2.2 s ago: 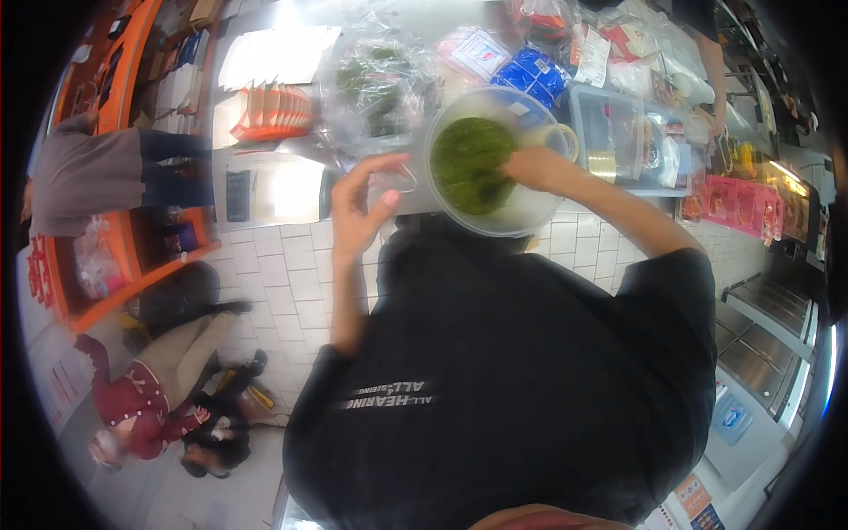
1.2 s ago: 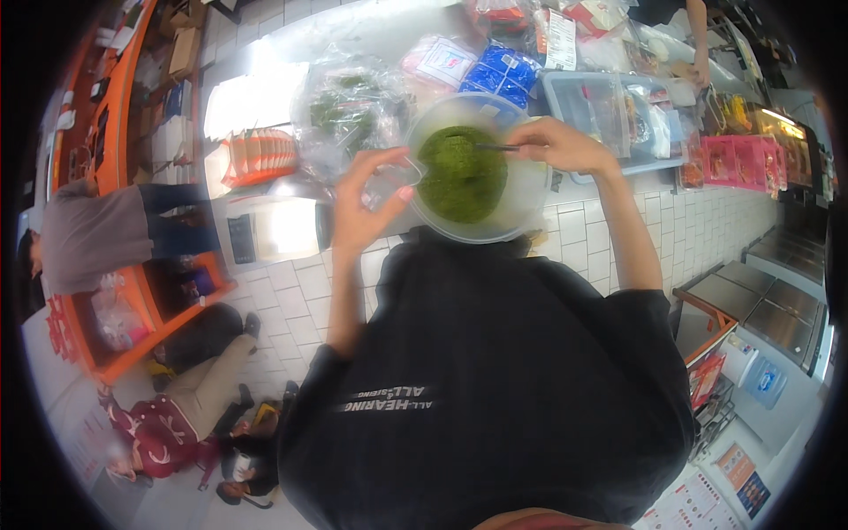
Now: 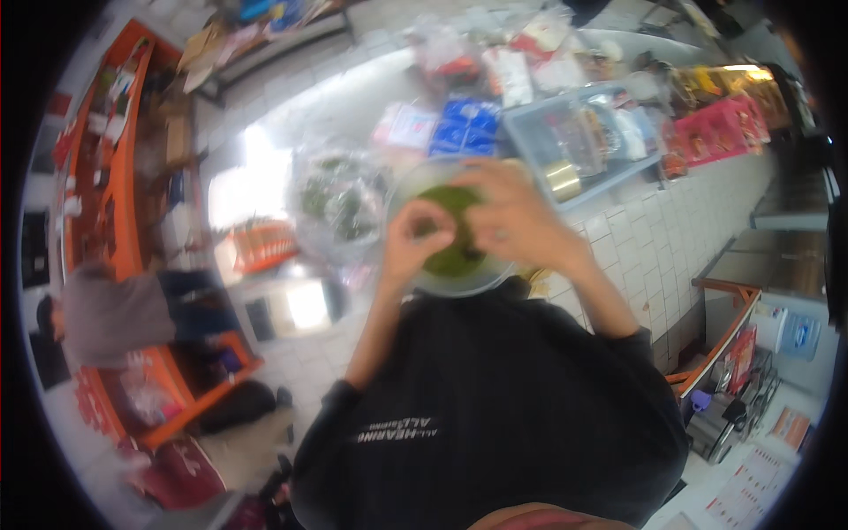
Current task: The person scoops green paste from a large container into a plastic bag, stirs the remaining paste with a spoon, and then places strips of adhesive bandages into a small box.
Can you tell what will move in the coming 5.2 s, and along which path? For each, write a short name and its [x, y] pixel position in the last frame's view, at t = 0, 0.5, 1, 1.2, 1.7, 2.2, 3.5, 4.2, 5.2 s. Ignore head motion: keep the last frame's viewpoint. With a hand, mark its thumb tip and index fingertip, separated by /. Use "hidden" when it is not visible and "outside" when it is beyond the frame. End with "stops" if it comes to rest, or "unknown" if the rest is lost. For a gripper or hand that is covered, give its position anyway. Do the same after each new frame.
small clear plastic bag: [429, 228] [424, 216] [414, 224] [424, 231] [345, 267] hidden hidden hidden hidden
left hand: [451, 236]/[441, 214] [431, 223]/[426, 214] [412, 221]/[410, 216] [417, 225]/[415, 218] [374, 271]/[369, 264] [361, 276]/[357, 270] [367, 284]/[359, 278] [363, 271]/[360, 262] [359, 284]/[362, 281]
right hand: [478, 235]/[472, 223] [445, 216]/[446, 210] [439, 216]/[442, 211] [443, 209]/[442, 208] [402, 228]/[392, 216] [425, 246]/[419, 241] [385, 326]/[380, 321] [361, 276]/[373, 258] [385, 256]/[383, 243]

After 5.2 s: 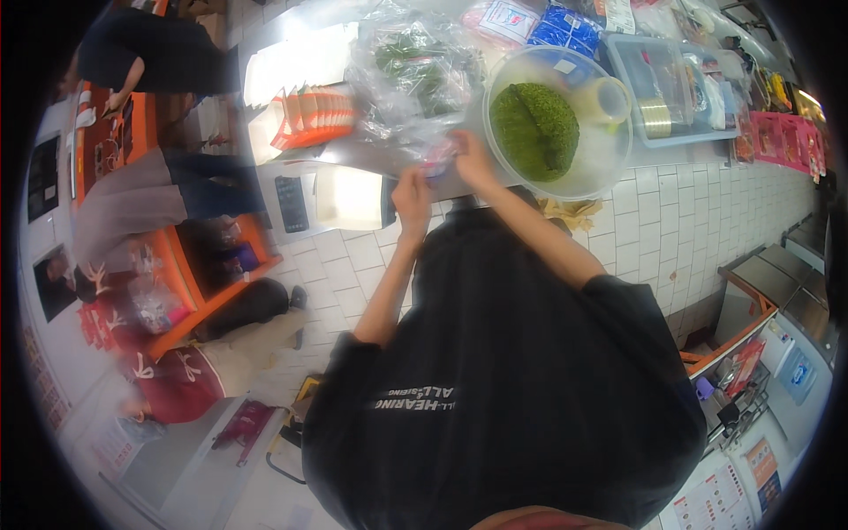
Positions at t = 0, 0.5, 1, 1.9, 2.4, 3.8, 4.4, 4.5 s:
stack of blue and white printed cards: [436, 158] [427, 163] [436, 167] [432, 174] [432, 165] [410, 120] [415, 108] [421, 107]
single blue and white printed card: hidden hidden hidden hidden hidden [451, 169] [506, 166] [503, 168]
left hand: [424, 171]/[427, 169] [435, 172]/[415, 140] [444, 196]/[432, 152] [416, 182]/[439, 156] [389, 153]/[416, 147] [378, 94]/[424, 73] [378, 77]/[429, 56] [381, 78]/[434, 57]
right hand: [453, 149]/[452, 135] [443, 157]/[437, 159] [443, 174]/[434, 135] [455, 181]/[449, 162] [460, 160]/[460, 142] [466, 142]/[483, 138] [473, 153]/[460, 125] [460, 155]/[443, 127]

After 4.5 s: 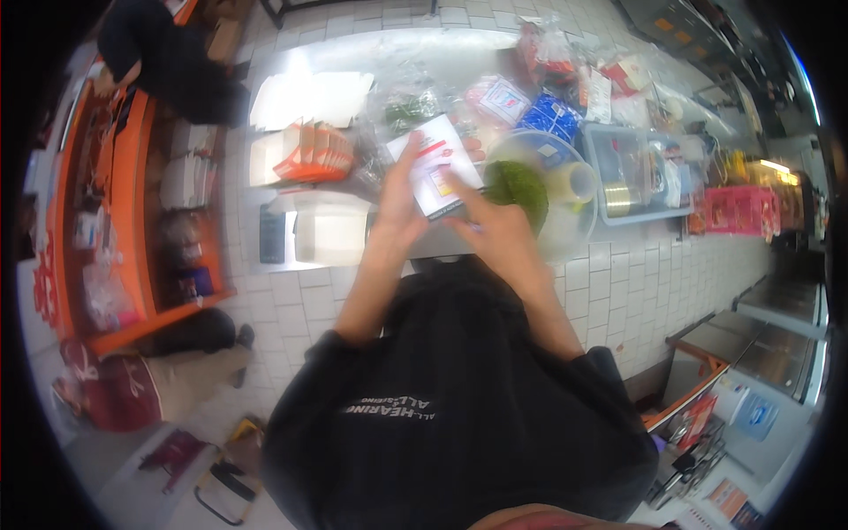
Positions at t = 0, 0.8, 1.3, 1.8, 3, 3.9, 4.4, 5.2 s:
stack of blue and white printed cards: [436, 166] [470, 164] [458, 164] [461, 163] [460, 184] [472, 176] [441, 197] [416, 181]
single blue and white printed card: [498, 229] [477, 243] [514, 204] [515, 200] [508, 195] [443, 236] [514, 206] [500, 199]
left hand: [412, 131]/[455, 125] [472, 145]/[484, 120] [466, 157]/[484, 137] [497, 193]/[486, 147] [502, 205]/[476, 153] [467, 181]/[493, 152] [420, 185]/[463, 153] [446, 187]/[440, 142]
right hand: [461, 213]/[452, 187] [480, 194]/[465, 202] [546, 163]/[533, 161] [558, 178]/[531, 159] [522, 200]/[522, 190] [477, 262]/[455, 244] [530, 221]/[531, 218] [519, 218]/[530, 218]

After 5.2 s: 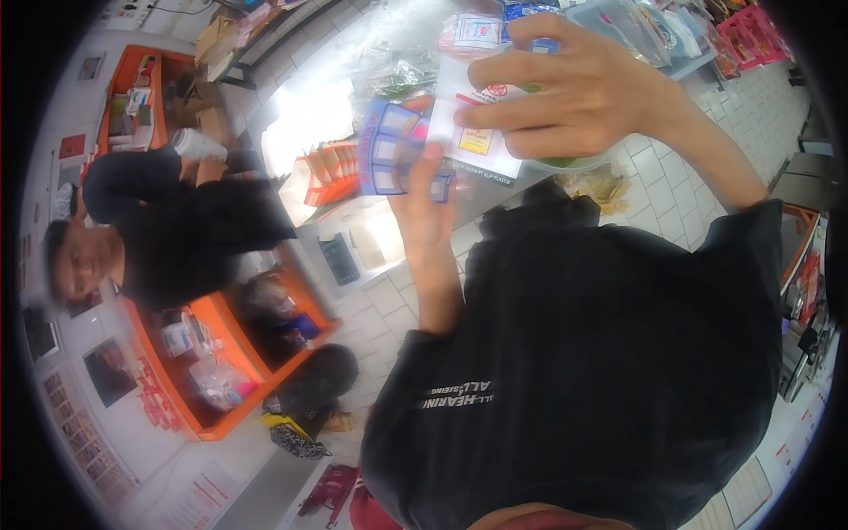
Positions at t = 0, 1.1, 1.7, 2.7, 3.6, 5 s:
stack of blue and white printed cards: [401, 150] [460, 148] [472, 145] [483, 161] [467, 152] [500, 152]
single blue and white printed card: [477, 122] [537, 122] [560, 134] [505, 152] hidden hidden
left hand: [430, 140]/[406, 103] [510, 155]/[470, 113] [532, 162]/[474, 103] [526, 187]/[475, 115] [383, 132]/[452, 84] [492, 148]/[505, 138]
right hand: [508, 130]/[519, 124] [556, 103]/[560, 85] [576, 100]/[567, 53] [516, 164]/[487, 122] [488, 146]/[476, 138] [508, 143]/[501, 149]

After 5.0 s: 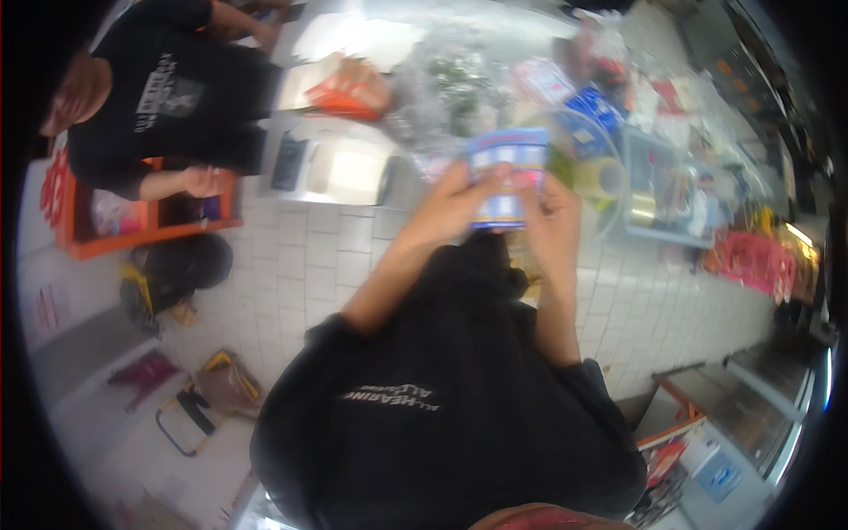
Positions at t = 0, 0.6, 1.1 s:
stack of blue and white printed cards: [506, 178] [467, 188] [358, 284]
left hand: [504, 170]/[517, 171] [464, 179]/[484, 172] [343, 262]/[361, 275]
right hand: [519, 176]/[508, 176] [465, 194]/[463, 201] [383, 293]/[388, 291]

